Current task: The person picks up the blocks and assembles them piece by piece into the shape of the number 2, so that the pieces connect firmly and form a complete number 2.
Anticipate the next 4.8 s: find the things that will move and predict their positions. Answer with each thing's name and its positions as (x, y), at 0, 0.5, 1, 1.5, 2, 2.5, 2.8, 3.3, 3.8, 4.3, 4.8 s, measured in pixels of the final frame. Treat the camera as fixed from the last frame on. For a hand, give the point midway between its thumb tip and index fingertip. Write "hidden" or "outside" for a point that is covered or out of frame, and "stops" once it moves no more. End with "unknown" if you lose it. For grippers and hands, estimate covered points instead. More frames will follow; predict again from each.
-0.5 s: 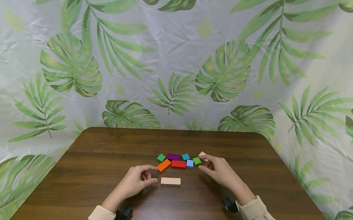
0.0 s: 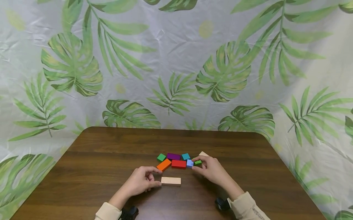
long natural wood block: (171, 181) (171, 181) (171, 181) (170, 182) (166, 185) stops
red rectangular block: (179, 164) (179, 164) (179, 164) (179, 164) (179, 164) (179, 164) (179, 166) (180, 170) (183, 174) (184, 178) (184, 182)
left hand: (165, 178) (167, 180) (167, 180) (166, 182) (162, 185) stops
right hand: (193, 164) (190, 163) (186, 162) (186, 163) (186, 163) (186, 163) (186, 164) (188, 169) (190, 173) (191, 177) (191, 181)

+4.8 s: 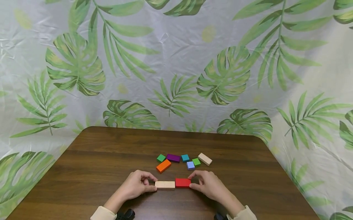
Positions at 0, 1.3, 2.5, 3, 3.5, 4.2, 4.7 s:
right hand: (191, 182) (190, 187) (190, 186) (190, 186) (189, 186) (189, 179) (183, 173)

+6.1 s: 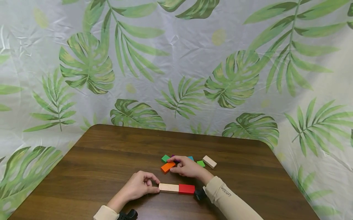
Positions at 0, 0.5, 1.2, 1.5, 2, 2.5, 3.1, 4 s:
orange rectangular block: (168, 167) (168, 167) (168, 172) (168, 174) (167, 176) stops
right hand: (171, 166) (172, 165) (172, 170) (172, 172) (170, 174) stops

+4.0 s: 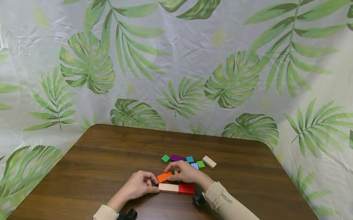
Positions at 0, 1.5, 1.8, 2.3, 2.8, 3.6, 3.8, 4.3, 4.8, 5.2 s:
right hand: (168, 176) (173, 168) (177, 164) (182, 158) (183, 158) (182, 159) (182, 159) (184, 161) (185, 162) (185, 164)

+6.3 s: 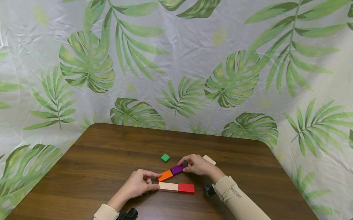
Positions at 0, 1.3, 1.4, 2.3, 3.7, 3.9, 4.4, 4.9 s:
right hand: (183, 168) (185, 161) (187, 159) (196, 157) (191, 159) (191, 160) (192, 162) (192, 163)

